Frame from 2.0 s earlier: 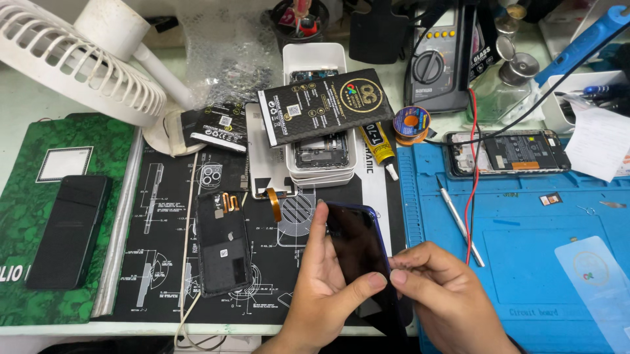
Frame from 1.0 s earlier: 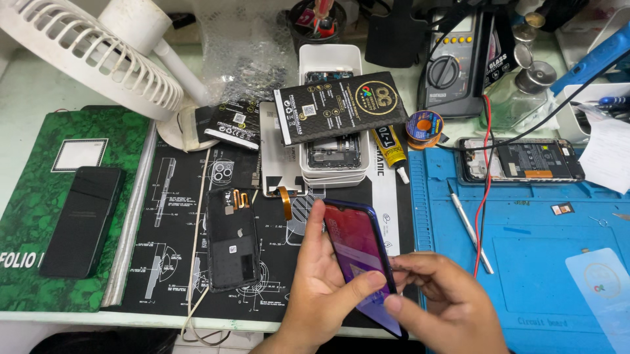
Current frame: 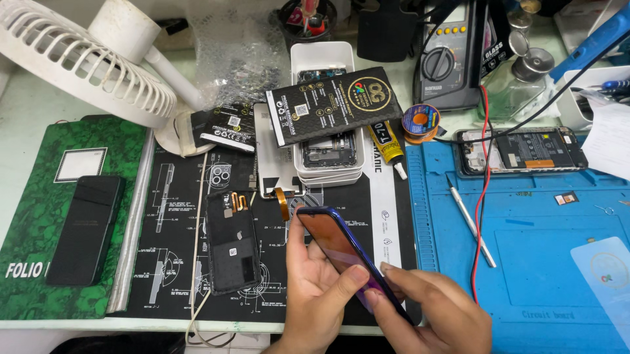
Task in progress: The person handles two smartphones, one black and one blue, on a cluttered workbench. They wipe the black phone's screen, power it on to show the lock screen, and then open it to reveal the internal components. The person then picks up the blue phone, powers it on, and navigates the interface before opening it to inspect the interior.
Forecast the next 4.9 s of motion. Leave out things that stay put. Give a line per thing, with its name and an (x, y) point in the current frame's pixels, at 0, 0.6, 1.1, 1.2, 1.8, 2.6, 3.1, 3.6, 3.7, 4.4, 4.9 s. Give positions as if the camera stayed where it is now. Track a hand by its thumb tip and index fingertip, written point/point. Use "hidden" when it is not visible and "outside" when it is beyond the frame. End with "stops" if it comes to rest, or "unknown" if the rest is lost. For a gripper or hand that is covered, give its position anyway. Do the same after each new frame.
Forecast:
blue-framed smartphone: (351, 265) (347, 261) (351, 256) (355, 256) (380, 273) (354, 253) (361, 248) (350, 242) (345, 243) (345, 250) (346, 253)
left hand: (359, 269)/(306, 205) (360, 265)/(307, 202) (359, 267)/(310, 208) (359, 269)/(317, 210) (372, 281)/(358, 247) (341, 248)/(323, 215) (342, 279)/(348, 215) (354, 269)/(342, 215) (330, 252)/(333, 213) (296, 240)/(334, 213) (294, 241)/(338, 212)
right hand: (372, 292)/(388, 268) (369, 294)/(388, 264) (379, 285)/(395, 259) (383, 281)/(402, 256) (405, 286)/(420, 259) (378, 290)/(404, 223) (388, 282)/(391, 231) (375, 299)/(385, 232) (365, 305)/(375, 231) (369, 322)/(357, 271) (378, 323)/(374, 272)

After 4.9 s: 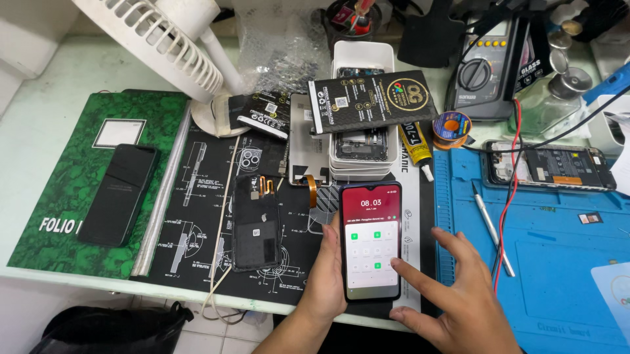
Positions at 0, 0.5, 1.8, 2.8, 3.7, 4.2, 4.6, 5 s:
left hand: (323, 224)/(366, 203) (316, 227)/(356, 200) (315, 225)/(350, 198) (384, 252)/(371, 210) (380, 243)/(373, 208) (382, 246)/(375, 210) (384, 249)/(376, 215) (383, 250)/(379, 217)
right hand: (394, 314)/(396, 264) (368, 337)/(374, 283) (390, 315)/(398, 272) (407, 283)/(408, 248) (396, 289)/(410, 239) stops

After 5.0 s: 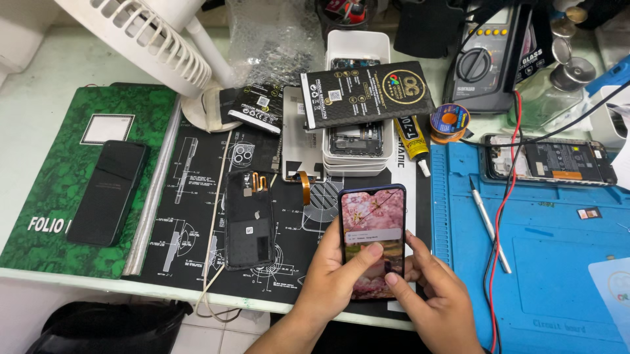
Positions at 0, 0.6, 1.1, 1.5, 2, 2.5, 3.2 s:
blue-framed smartphone: (373, 242) (408, 262) (377, 238) (402, 240) (382, 237) (389, 260) (402, 245)
left hand: (377, 247)/(373, 213) (402, 282)/(405, 252) (381, 254)/(372, 221) (337, 274)/(325, 196) (365, 249)/(340, 203) (367, 250)/(360, 209) (397, 318)/(375, 223)
right hand: (389, 283)/(407, 237) (429, 280)/(451, 232) (409, 275)/(435, 229) (444, 261)/(447, 247) (390, 289)/(397, 269) (424, 268)/(413, 252) (421, 243)/(423, 242)

